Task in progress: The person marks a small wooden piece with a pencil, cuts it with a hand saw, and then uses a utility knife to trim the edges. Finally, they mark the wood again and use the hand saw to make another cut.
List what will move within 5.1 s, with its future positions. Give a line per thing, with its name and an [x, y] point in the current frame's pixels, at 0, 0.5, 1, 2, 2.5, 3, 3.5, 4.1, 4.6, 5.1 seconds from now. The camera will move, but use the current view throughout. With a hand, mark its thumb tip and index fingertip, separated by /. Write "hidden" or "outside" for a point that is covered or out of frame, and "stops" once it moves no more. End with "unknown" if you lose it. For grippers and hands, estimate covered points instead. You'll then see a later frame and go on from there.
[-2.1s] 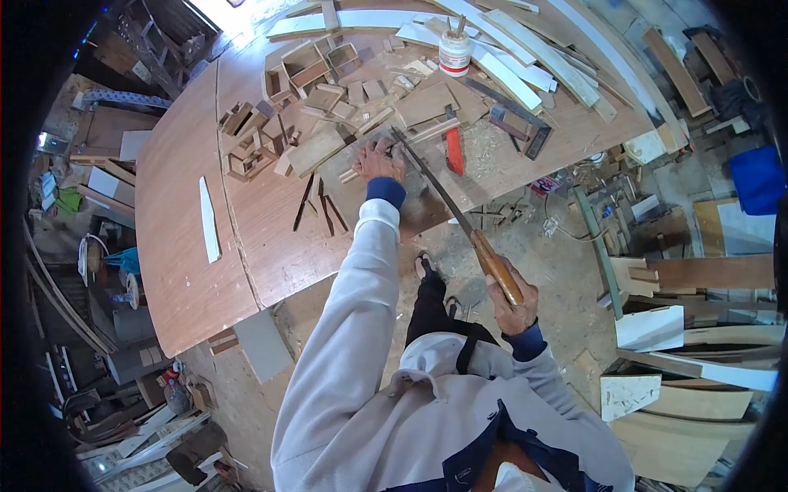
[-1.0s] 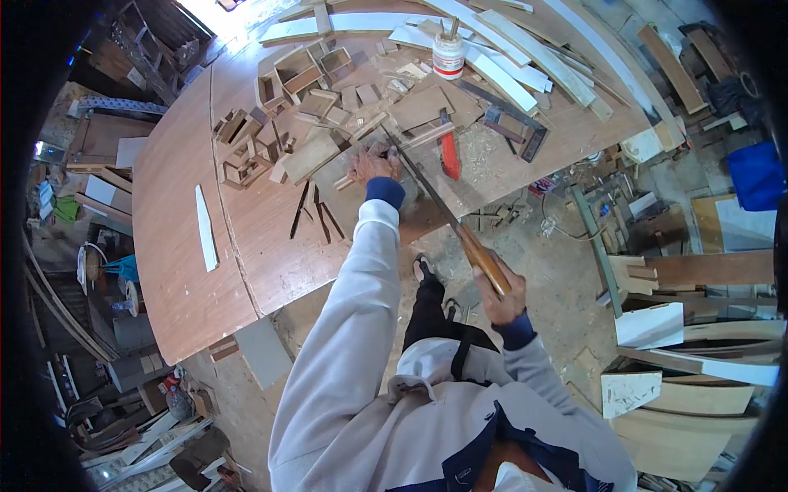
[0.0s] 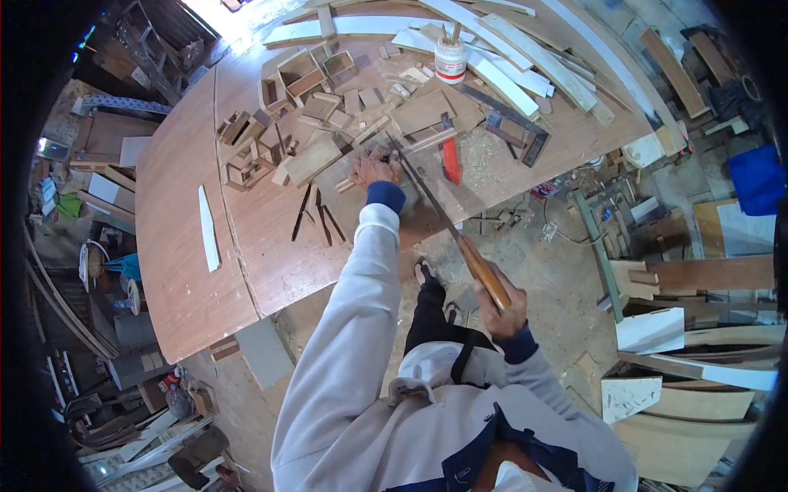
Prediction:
hand saw with wooden handle: [452, 229] [451, 228] [440, 206] [455, 237] [450, 228] [437, 206] [434, 205] [458, 242] [457, 239] [454, 234]
left hand: [393, 158]/[386, 157] [395, 162]/[387, 152] [394, 160]/[388, 153] [396, 178]/[385, 156] [397, 179]/[384, 152] [396, 180]/[385, 154] [398, 176]/[385, 152] [392, 172]/[387, 156] stops
right hand: [478, 285]/[486, 261] [477, 280]/[484, 258] [466, 262]/[475, 238] [481, 297]/[489, 271] [474, 287]/[483, 261] [464, 264]/[471, 239] [459, 262]/[466, 233] [488, 303]/[494, 276] [487, 302]/[493, 277] [485, 294]/[489, 270]

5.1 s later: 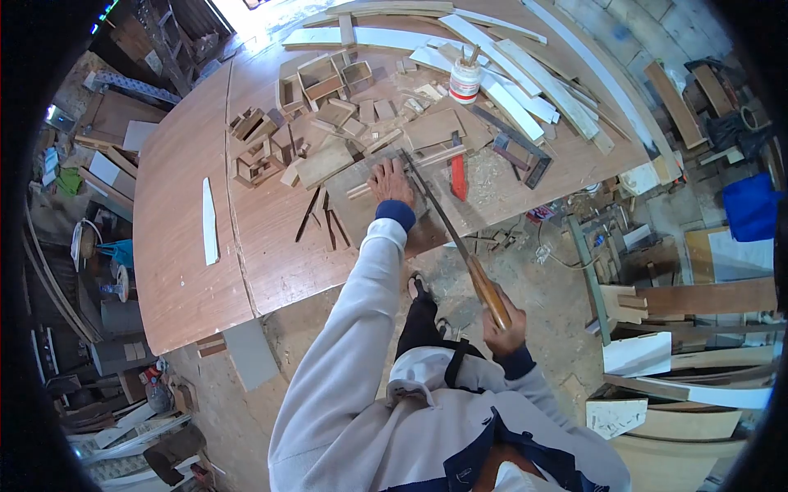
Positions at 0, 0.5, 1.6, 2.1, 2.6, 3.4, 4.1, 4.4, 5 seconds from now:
hand saw with wooden handle: [461, 246] [449, 228] [461, 247] [464, 254] [460, 242] [467, 254] [447, 220] [444, 216] [463, 247]
right hand: [486, 305]/[491, 282] [475, 285]/[479, 259] [487, 307]/[492, 283] [489, 319]/[498, 291] [485, 299]/[491, 273] [491, 318]/[498, 292] [477, 281]/[481, 254] [471, 277]/[473, 252] [489, 309]/[495, 282]

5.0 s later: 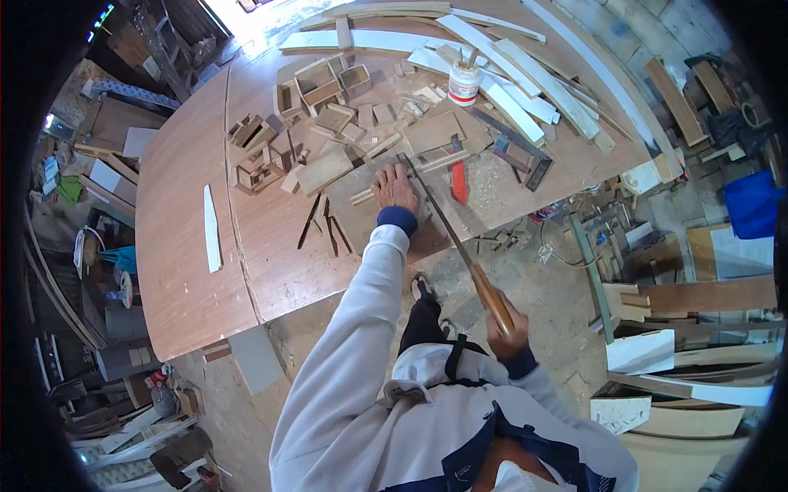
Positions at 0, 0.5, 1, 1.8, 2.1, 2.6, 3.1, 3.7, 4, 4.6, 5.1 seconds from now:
hand saw with wooden handle: [464, 253] [472, 263] [452, 233] [457, 245] [467, 257] [472, 263] [471, 266] [464, 248] [461, 249] [474, 258] [497, 230]
right hand: [491, 314]/[496, 287] [498, 321]/[504, 296] [480, 294]/[483, 265] [483, 302]/[487, 277] [493, 317]/[498, 291] [498, 323]/[503, 295] [497, 329]/[504, 302] [488, 306]/[493, 281] [488, 311]/[495, 282] [498, 320]/[502, 296] [512, 294]/[521, 268]

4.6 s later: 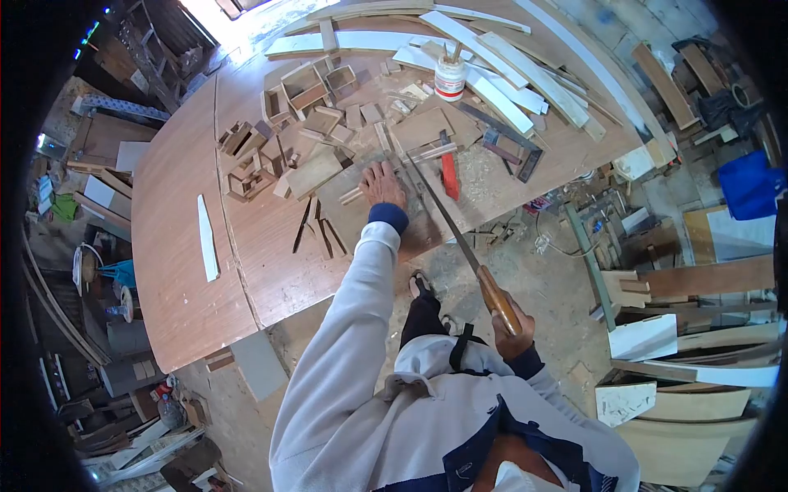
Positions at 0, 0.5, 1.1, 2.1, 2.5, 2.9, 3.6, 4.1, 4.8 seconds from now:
hand saw with wooden handle: [468, 252] [490, 224] [494, 186] [479, 157] [482, 156] [478, 151] stops
thin wooden strip: [366, 188] [366, 188] [366, 188] [366, 188] [366, 188] [380, 195] [383, 198] [400, 192] [378, 208]
thin wooden strip: [432, 154] [432, 154] [431, 151] [367, 181] [370, 190] stops
left hand: [393, 183]/[388, 170] [401, 181]/[389, 165] [424, 160]/[427, 147] [367, 186]/[365, 176] [371, 193]/[364, 188] [376, 196]/[371, 195] [376, 204]/[375, 199] [398, 197]/[397, 191] [392, 207]/[391, 194]
right hand: [496, 314]/[498, 289] [509, 287]/[516, 260] [515, 241]/[515, 245] [512, 185]/[516, 194] [515, 183]/[535, 183] [472, 183]/[478, 170] [413, 189]/[416, 188] [416, 191]/[420, 184] [449, 182]/[458, 172]

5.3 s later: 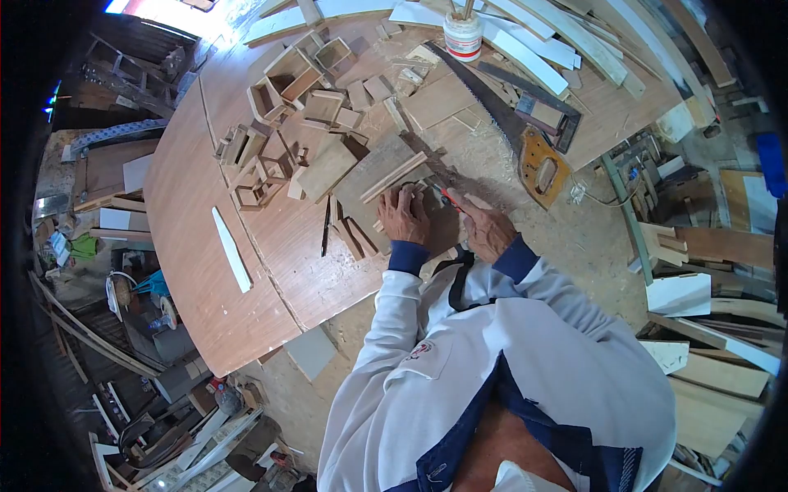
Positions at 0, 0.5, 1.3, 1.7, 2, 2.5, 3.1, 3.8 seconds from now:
red utility knife: [454, 200] [448, 197] [482, 192] [453, 166] [441, 164] hidden hidden [424, 189]
thin wooden strip: [406, 200] [404, 201] [403, 207] [412, 203] [404, 199] [406, 195] [394, 188] [396, 194]
left hand: [418, 195]/[414, 187] [418, 193]/[414, 189] [418, 198]/[415, 189] [424, 200]/[421, 184] [427, 199]/[426, 183] [404, 206]/[375, 177] [392, 202]/[350, 193] [391, 197]/[364, 189]
right hand: [468, 219]/[454, 189] [460, 219]/[449, 187] [484, 202]/[487, 174] [465, 184]/[471, 158] [454, 174]/[451, 151] [432, 189]/[413, 156] [429, 180]/[416, 160] [445, 195]/[421, 182]

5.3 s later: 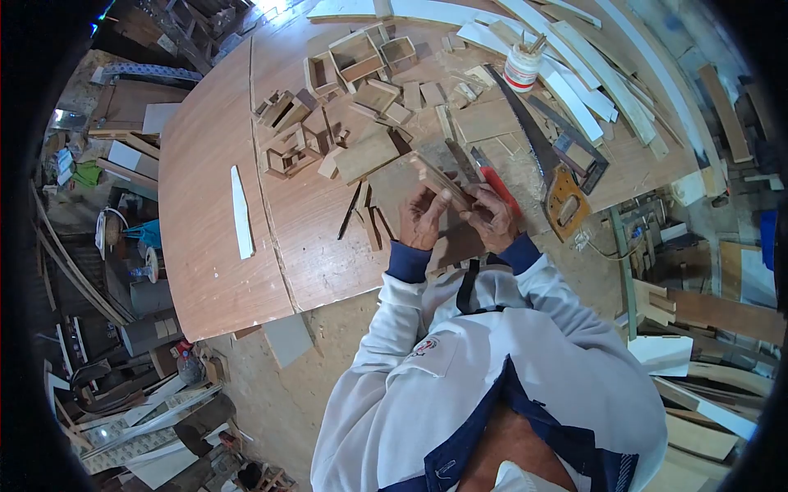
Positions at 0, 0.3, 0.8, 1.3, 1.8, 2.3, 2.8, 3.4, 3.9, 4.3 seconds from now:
thin wooden strip: [440, 187] [451, 184] [447, 184] [449, 184] [469, 190] [447, 197] [447, 193] [439, 192] [424, 209] [424, 210]
thin wooden strip: [443, 178] [454, 181] [450, 182] [452, 182] [465, 180] [449, 194] [448, 189] [440, 189] [423, 205] [423, 206]
left hand: [450, 193]/[451, 177] [467, 202]/[463, 183] [460, 195]/[460, 184] [458, 195]/[462, 185] [465, 207]/[455, 198] [442, 213]/[436, 198] [437, 210]/[431, 203] [438, 204]/[438, 197] [411, 244]/[376, 228] [416, 241]/[380, 226]
right hand: [464, 216]/[465, 192] [472, 217]/[466, 194] [468, 228]/[465, 207] [469, 231]/[472, 208] [481, 218]/[479, 194] [465, 202]/[459, 197] [455, 191]/[455, 190] [445, 192]/[452, 191] stops

